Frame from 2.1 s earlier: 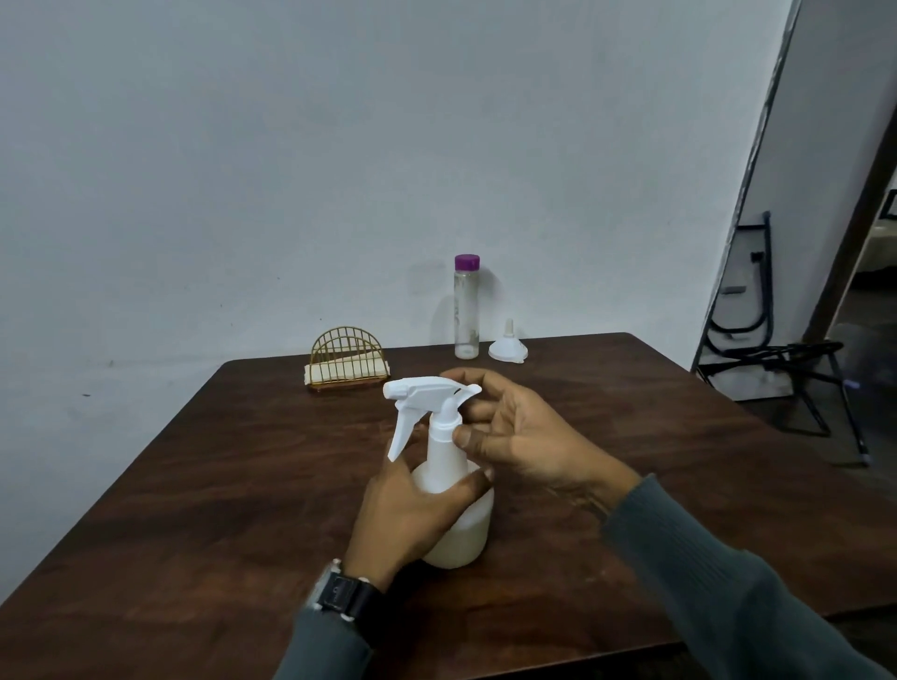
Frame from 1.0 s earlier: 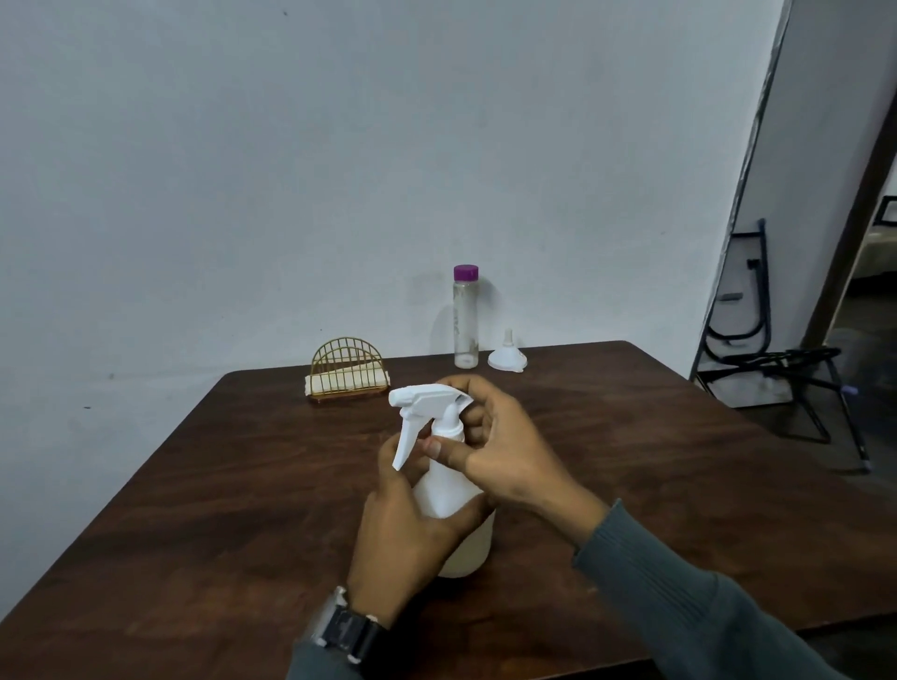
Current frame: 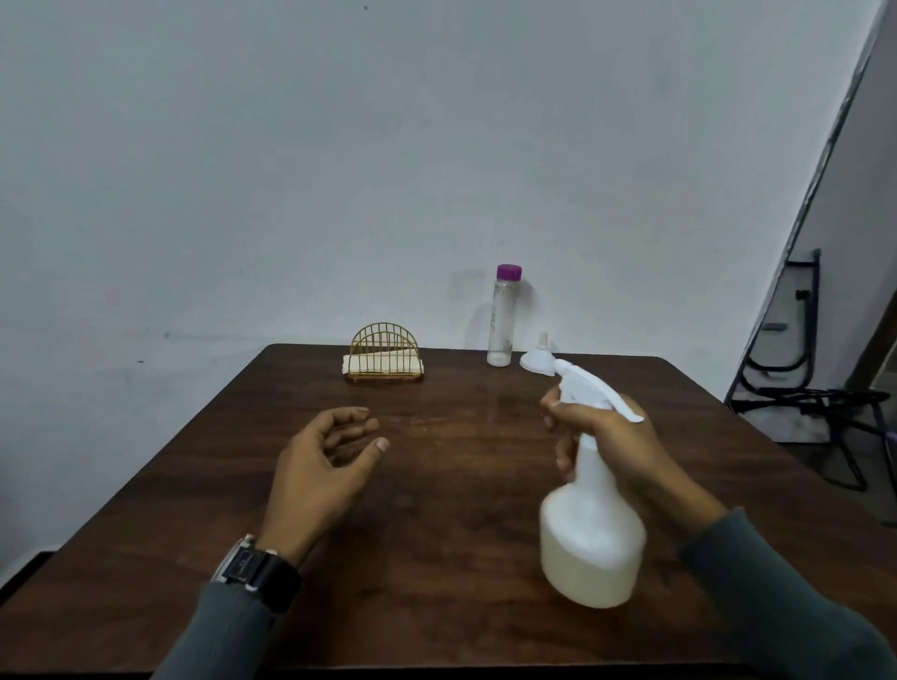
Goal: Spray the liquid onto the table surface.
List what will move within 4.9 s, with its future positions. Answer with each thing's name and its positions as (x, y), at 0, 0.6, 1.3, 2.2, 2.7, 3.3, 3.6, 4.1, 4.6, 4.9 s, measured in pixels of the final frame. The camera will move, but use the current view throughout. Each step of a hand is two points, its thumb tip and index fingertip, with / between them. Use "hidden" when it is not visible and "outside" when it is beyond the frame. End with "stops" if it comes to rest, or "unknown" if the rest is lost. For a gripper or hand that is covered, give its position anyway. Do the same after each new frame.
white spray bottle: (593, 505) (620, 528) (614, 531) (646, 528) (640, 525) (602, 553) (603, 553) (684, 542) (706, 549) (704, 550)
left hand: (384, 450)/(369, 420) (362, 437)/(352, 421) (369, 446)/(358, 426) (373, 452)/(362, 425) (364, 461)/(353, 421) (320, 426)/(334, 419) (305, 423)/(333, 416) (310, 425)/(323, 410) (332, 427)/(327, 412) (337, 427)/(331, 411)
right hand: (551, 406)/(546, 412) (529, 454)/(523, 464) (532, 466)/(509, 461) (582, 456)/(554, 428) (582, 459)/(556, 432) (512, 492)/(488, 489) (515, 502)/(505, 505) (617, 466)/(585, 428) (645, 474)/(615, 436) (641, 477)/(611, 445)

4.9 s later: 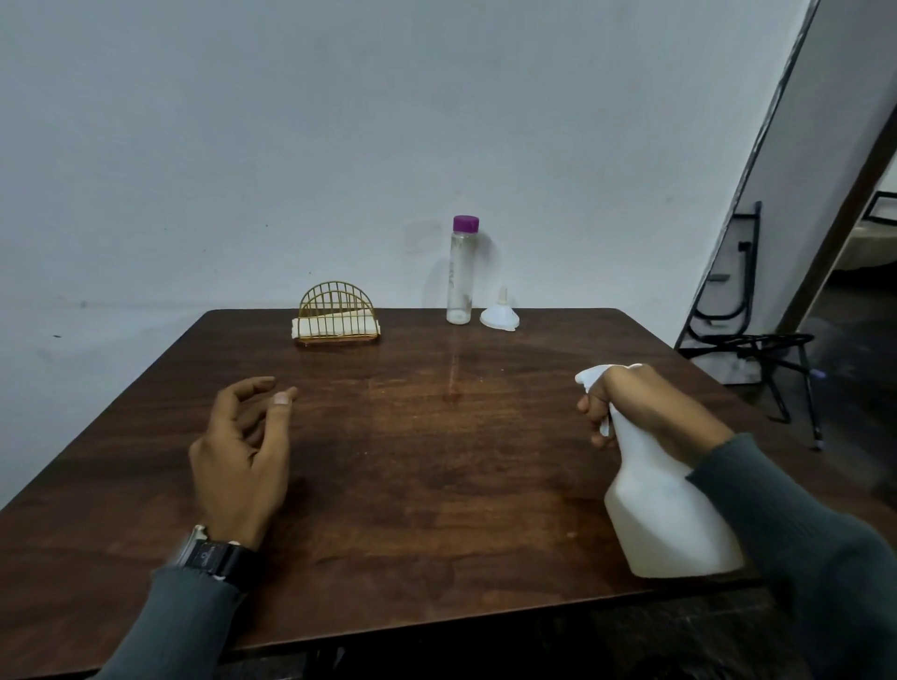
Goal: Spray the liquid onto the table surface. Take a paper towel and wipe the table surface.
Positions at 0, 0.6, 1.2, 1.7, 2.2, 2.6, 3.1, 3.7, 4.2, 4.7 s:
white spray bottle: (657, 487) (626, 497) (610, 488) (568, 455) (569, 447) (510, 362) (419, 283) (415, 280) (418, 273) (418, 273)
left hand: (280, 392)/(273, 375) (281, 391)/(269, 375) (281, 395)/(271, 377) (284, 398)/(273, 379) (315, 384)/(306, 372) (352, 339)/(345, 328) (339, 287)/(335, 283) (296, 293)/(297, 294) (279, 319)/(279, 313) (300, 326)/(287, 318)
right hand: (599, 422)/(570, 393) (551, 420)/(519, 397) (525, 405)/(523, 417) (544, 394)/(534, 362) (535, 532)/(548, 432) (478, 423)/(498, 357) (394, 307)/(424, 274) (398, 297)/(432, 272) (382, 306)/(373, 309) (375, 320)/(375, 317)

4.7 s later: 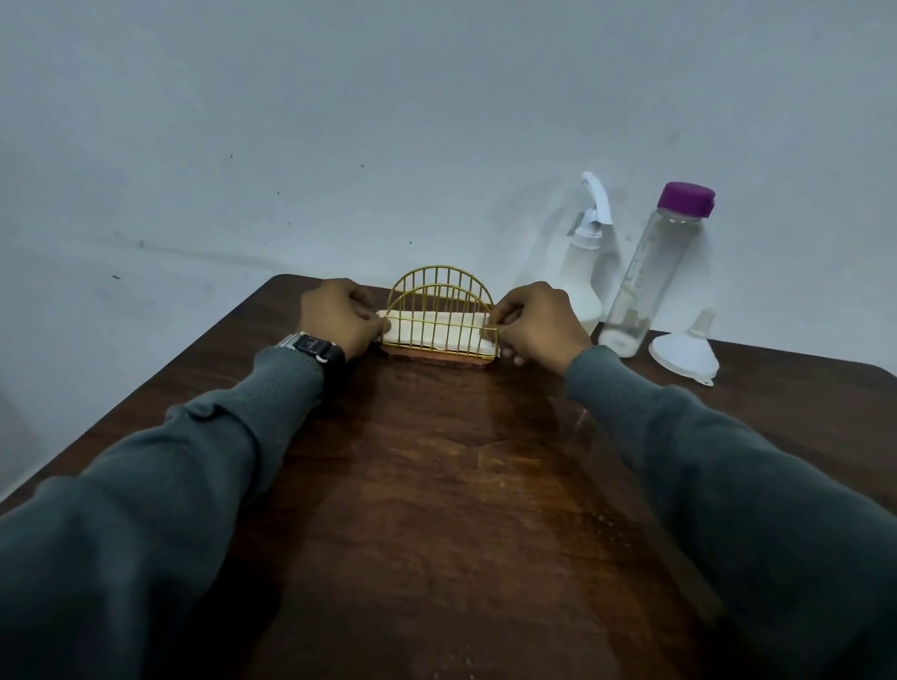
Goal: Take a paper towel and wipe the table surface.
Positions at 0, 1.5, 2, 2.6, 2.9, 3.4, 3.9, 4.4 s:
white paper towel: (436, 331) (432, 324) (424, 321) (439, 245) (457, 274) (523, 507) outside outside
left hand: (385, 324)/(369, 308) (390, 289)/(380, 265) (368, 294)/(370, 275) (427, 170)/(410, 114) (459, 137)/(428, 98) (489, 439)/(436, 369) outside/(574, 597) outside/(594, 601)
right hand: (494, 334)/(495, 330) (493, 328)/(500, 327) (503, 324)/(508, 328) (457, 275)/(479, 230) (473, 238)/(480, 220) (542, 459)/(536, 447) outside outside

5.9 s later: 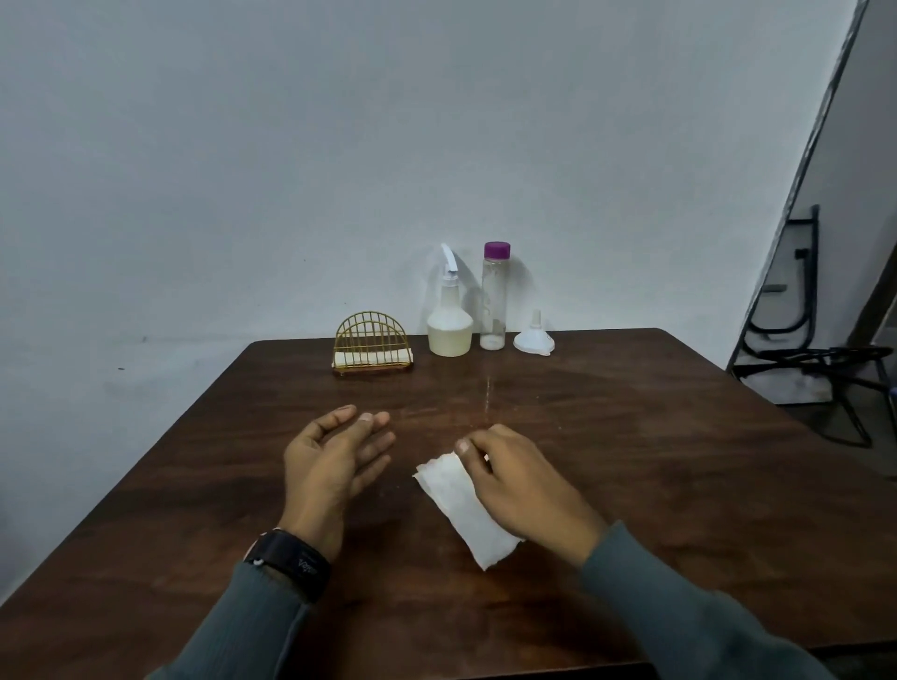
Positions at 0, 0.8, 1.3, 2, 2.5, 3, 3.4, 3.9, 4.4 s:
white paper towel: (467, 509) (340, 471) (423, 457) (450, 402) (449, 423) (557, 403) (489, 436) (576, 426) (498, 460)
left hand: (374, 414)/(361, 404) (306, 382)/(296, 373) (329, 394)/(318, 393) (360, 413)/(346, 384) (421, 396)/(412, 371) (404, 400)/(395, 382) (438, 409)/(430, 390) (445, 430)/(451, 416) (419, 463)/(428, 438)
right hand: (458, 441)/(459, 471) (286, 508)/(292, 467) (371, 487)/(386, 441) (413, 411)/(423, 391) (405, 444)/(408, 411) (526, 413)/(535, 393) (443, 451)/(455, 419) (540, 438)/(550, 411) (451, 476)/(465, 446)

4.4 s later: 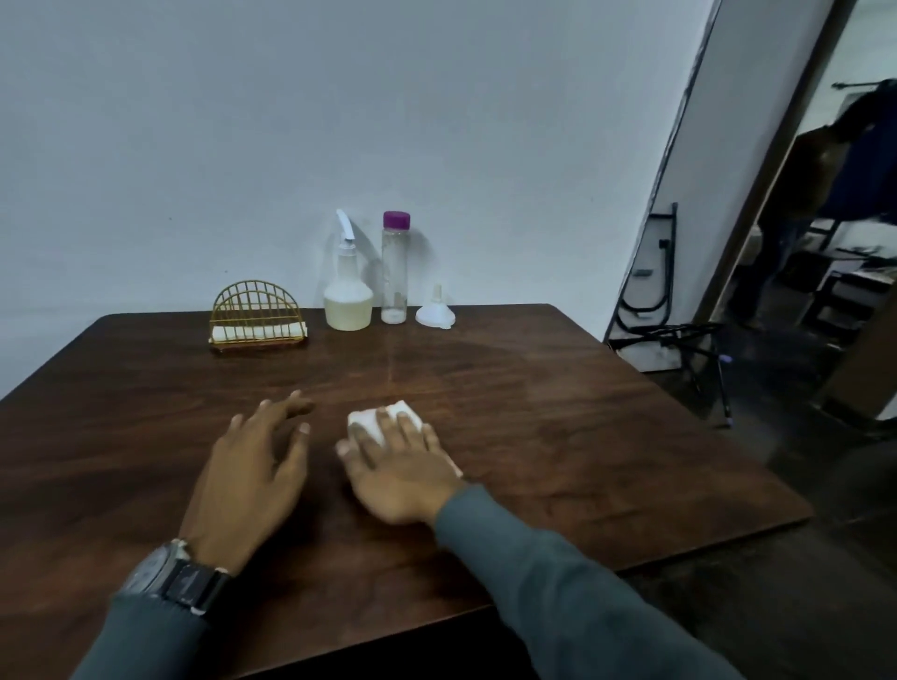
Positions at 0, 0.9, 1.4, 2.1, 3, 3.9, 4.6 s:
white paper towel: (392, 429) (364, 461) (247, 577) (206, 550) (418, 354) (513, 443) outside
left hand: (304, 437)/(316, 411) (138, 525)/(149, 476) (105, 536)/(114, 484) (91, 460)/(94, 427) (216, 383)/(215, 359) (471, 447)/(469, 401) outside/(806, 669)
right hand: (343, 448)/(360, 418) (306, 486)/(325, 443) (144, 647)/(181, 551) (133, 648)/(144, 583) (394, 361)/(398, 345) (511, 422)/(498, 386) outside

